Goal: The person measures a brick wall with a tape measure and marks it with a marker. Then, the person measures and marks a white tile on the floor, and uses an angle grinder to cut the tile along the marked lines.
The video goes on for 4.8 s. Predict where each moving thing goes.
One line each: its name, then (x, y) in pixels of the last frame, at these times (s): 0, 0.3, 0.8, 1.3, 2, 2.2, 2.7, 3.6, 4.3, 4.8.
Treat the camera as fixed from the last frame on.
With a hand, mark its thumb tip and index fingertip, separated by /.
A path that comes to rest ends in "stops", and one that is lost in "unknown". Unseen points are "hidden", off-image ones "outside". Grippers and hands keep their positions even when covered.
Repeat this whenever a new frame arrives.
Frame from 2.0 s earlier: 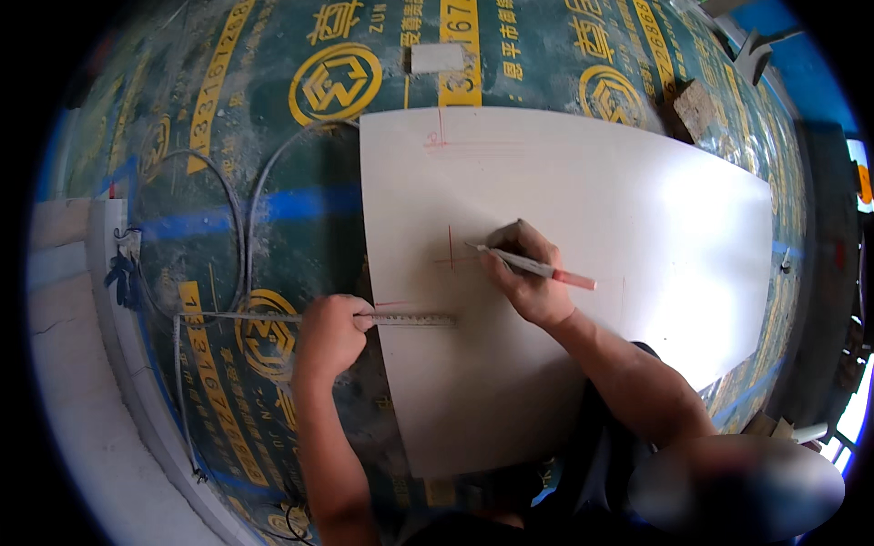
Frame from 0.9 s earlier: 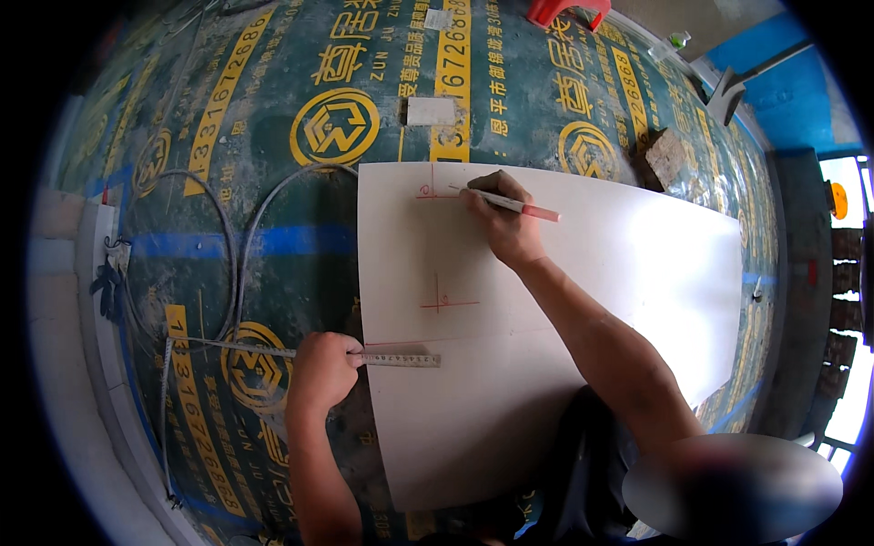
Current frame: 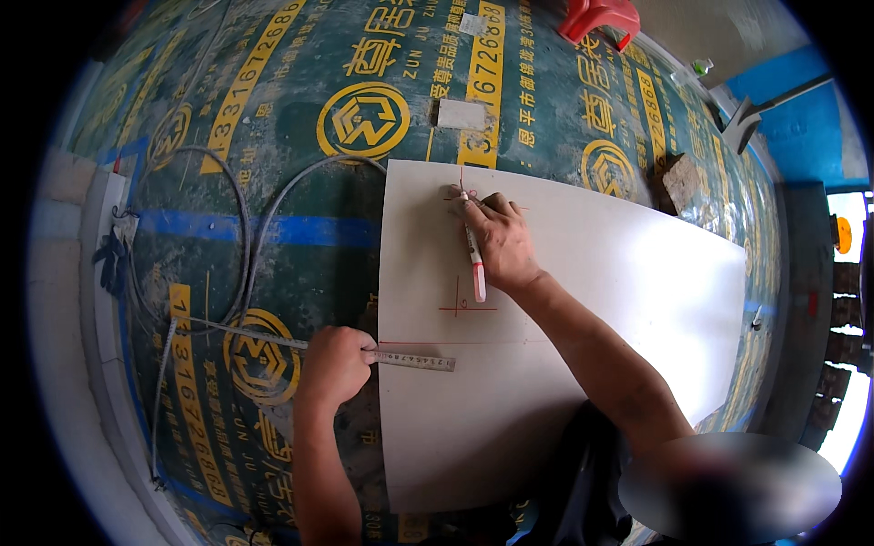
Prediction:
white and red marker pen: (472, 246) (456, 251) (443, 234) (577, 426) (678, 437) (693, 420) (687, 417) (677, 413) (731, 410) (688, 463)
long metal measuring tape: (280, 341) (278, 345) (260, 379) (363, 524) outside (733, 426) (768, 383) (757, 434) stops
small red marker cap: hidden hidden hidden hidden hidden hidden hidden hidden (648, 468) (631, 464)
left hand: (372, 356)/(372, 350) (371, 355)/(372, 349) (374, 353)/(370, 342) (526, 405)/(516, 405) (623, 454)/(615, 447) (657, 464)/(658, 452) (605, 464)/(593, 465) (632, 458)/(622, 470) (649, 473)/(644, 481) (633, 471)/(632, 463)
right hand: (470, 232)/(456, 206) (463, 232)/(447, 207) (454, 219)/(443, 198) (561, 423)/(559, 391) (662, 435)/(663, 426) (681, 409)/(678, 403) (703, 424)/(703, 418) (654, 430)/(666, 419) (735, 406)/(723, 394) (696, 460)/(683, 460)

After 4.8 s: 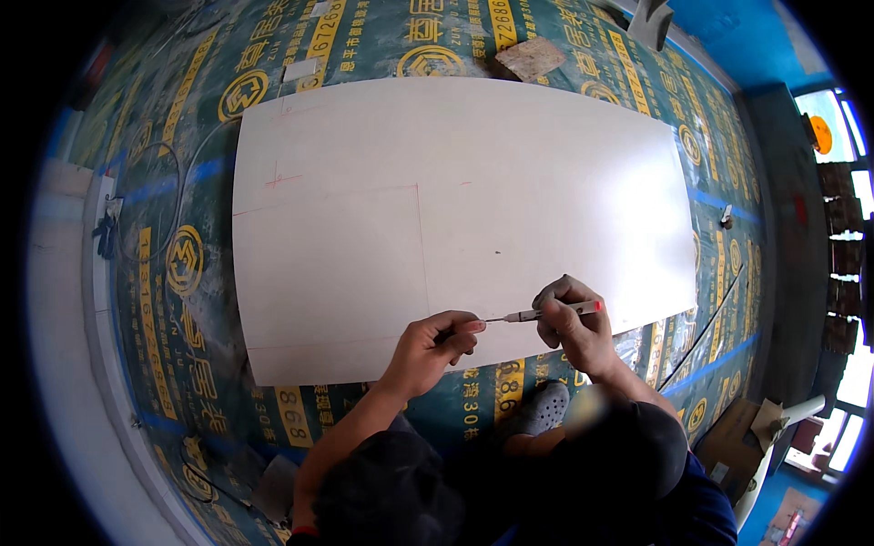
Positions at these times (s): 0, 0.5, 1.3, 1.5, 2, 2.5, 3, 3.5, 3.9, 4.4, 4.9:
white and red marker pen: (544, 313) (517, 335) hidden hidden hidden hidden hidden hidden hidden hidden hidden
grey and blue corded tile cutter: (271, 487) (271, 487) (271, 487) (271, 487) (271, 487) (271, 487) (270, 467) (280, 475) (272, 483) (223, 462) (128, 278)
left hand: (475, 334)/(481, 327) (476, 339)/(483, 333) (432, 370)/(427, 371) (403, 370)/(400, 367) (248, 527)/(249, 533) (259, 511)/(262, 509) (262, 479)/(251, 485) (253, 483)/(260, 487) (263, 488)/(246, 494) (231, 487)/(202, 473) (180, 349)/(107, 305)
right hand: (550, 304)/(540, 310) (516, 343)/(519, 334) (612, 399)/(612, 405) (637, 376)/(638, 384) (585, 236)/(584, 245) (399, 358)/(390, 357) outside unknown

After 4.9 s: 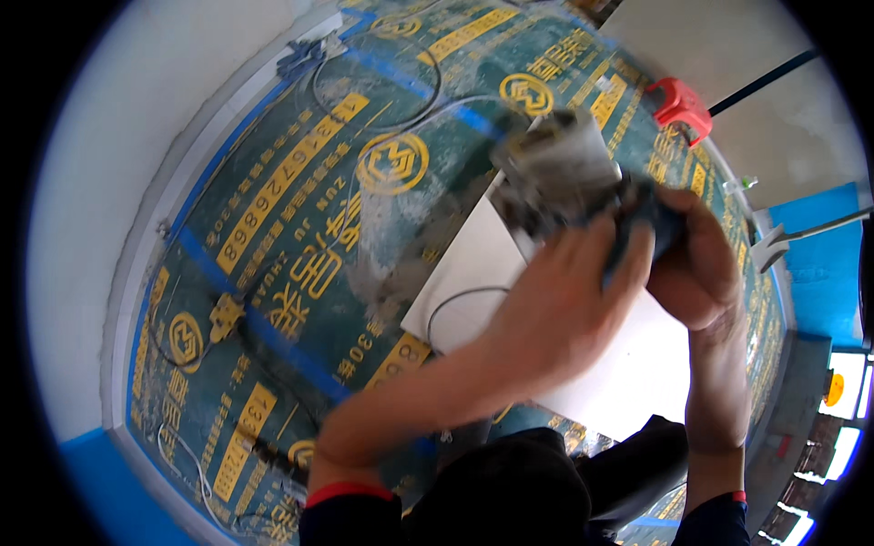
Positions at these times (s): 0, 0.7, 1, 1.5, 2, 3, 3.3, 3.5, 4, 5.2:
grey and blue corded tile cutter: (580, 188) (737, 273) (720, 277) (670, 301) (626, 280) (504, 253) (469, 256) (459, 263) stops
left hand: (596, 290)/(649, 224) (477, 432)/(481, 438) (255, 346)/(256, 356) (413, 451)/(406, 449) (368, 434)/(363, 437) (496, 447)/(496, 420) (498, 442)/(492, 428) (489, 437)/(483, 429) stops
right hand: (668, 182)/(636, 179) (793, 282)/(788, 290) (772, 288)/(772, 300) (721, 310)/(708, 293) (677, 284)/(660, 271) (541, 265)/(532, 260) (501, 264)/(493, 259) (491, 268)/(482, 263) (485, 266)/(477, 261) (482, 267)/(475, 262)

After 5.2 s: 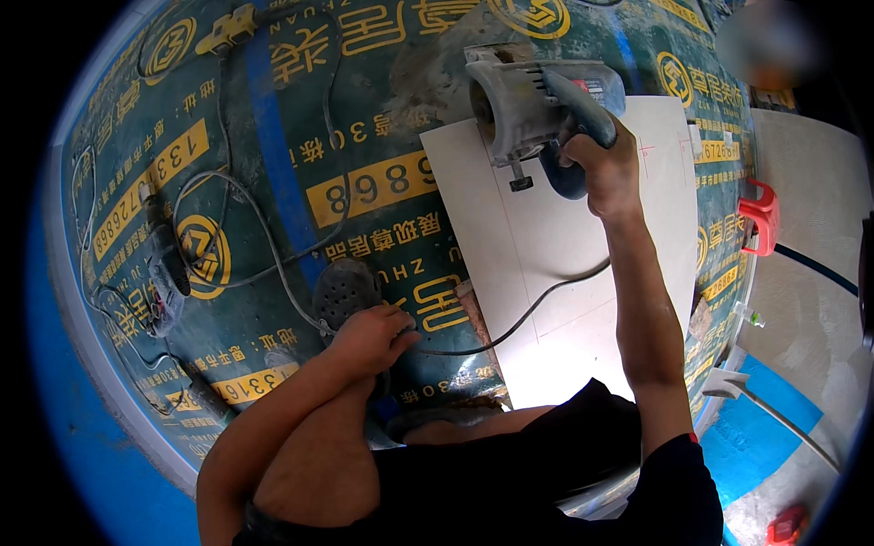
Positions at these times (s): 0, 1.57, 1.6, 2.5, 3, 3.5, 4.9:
grey and blue corded tile cutter: (541, 112) (541, 118) (541, 118) (542, 124) (543, 127) (544, 131) (541, 139)
left hand: (413, 340)/(408, 326) (412, 339)/(407, 327) (412, 339)/(407, 327) (413, 339)/(406, 328) (412, 341)/(407, 330) (417, 352)/(415, 349) (439, 387)/(460, 377)

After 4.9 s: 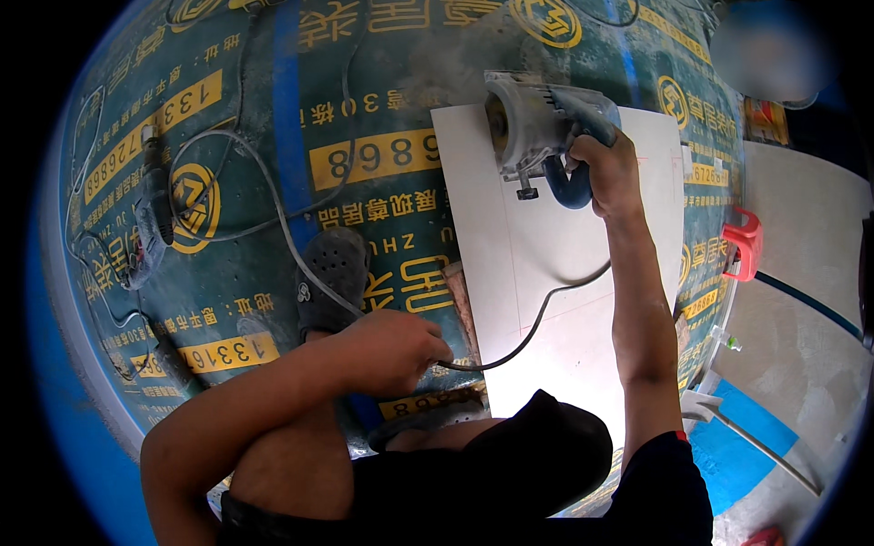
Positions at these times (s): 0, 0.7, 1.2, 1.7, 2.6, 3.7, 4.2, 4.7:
grey and blue corded tile cutter: (546, 128) (549, 141) (554, 152) (552, 158) (556, 175) (557, 189) (558, 197) (562, 213)
left hand: (419, 365)/(442, 358) (427, 371)/(449, 365) (429, 371)/(449, 367) (431, 372)/(450, 368) stops
right hand: (576, 144)/(569, 134) (580, 154)/(577, 149) (585, 165)/(581, 160) (586, 175)/(580, 164) (591, 195)/(586, 184) (593, 216)/(588, 207) (595, 228)/(590, 217) (599, 244)/(595, 231)

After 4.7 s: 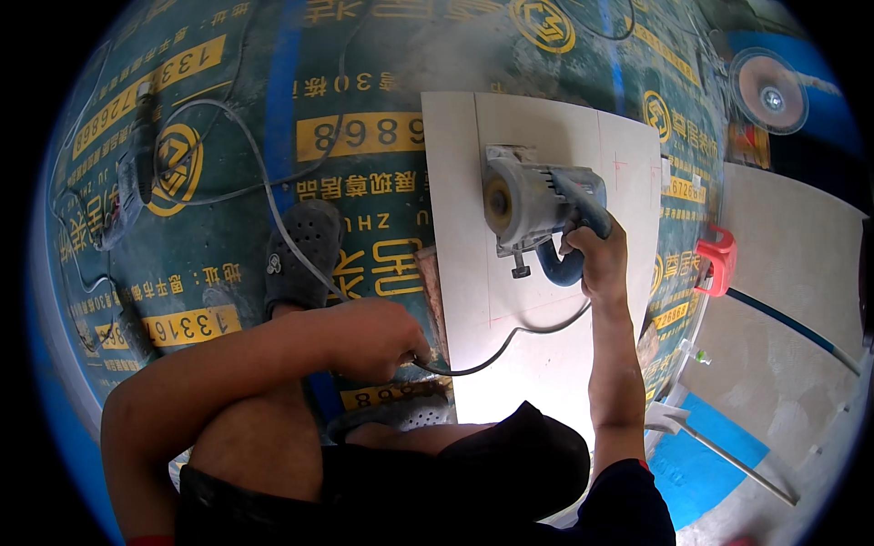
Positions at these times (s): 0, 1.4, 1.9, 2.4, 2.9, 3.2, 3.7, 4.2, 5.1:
grey and blue corded tile cutter: (539, 203) (539, 224) (539, 229) (538, 235) (539, 240) (539, 244) (539, 253) (538, 261) (538, 273)
right hand: (575, 236)/(571, 224) (572, 259)/(566, 248) (571, 268)/(565, 254) (571, 274)/(564, 262) (568, 282)/(563, 271) (568, 287)/(563, 274) (568, 295)/(565, 285) (567, 304)/(564, 294) (565, 316)/(562, 308)

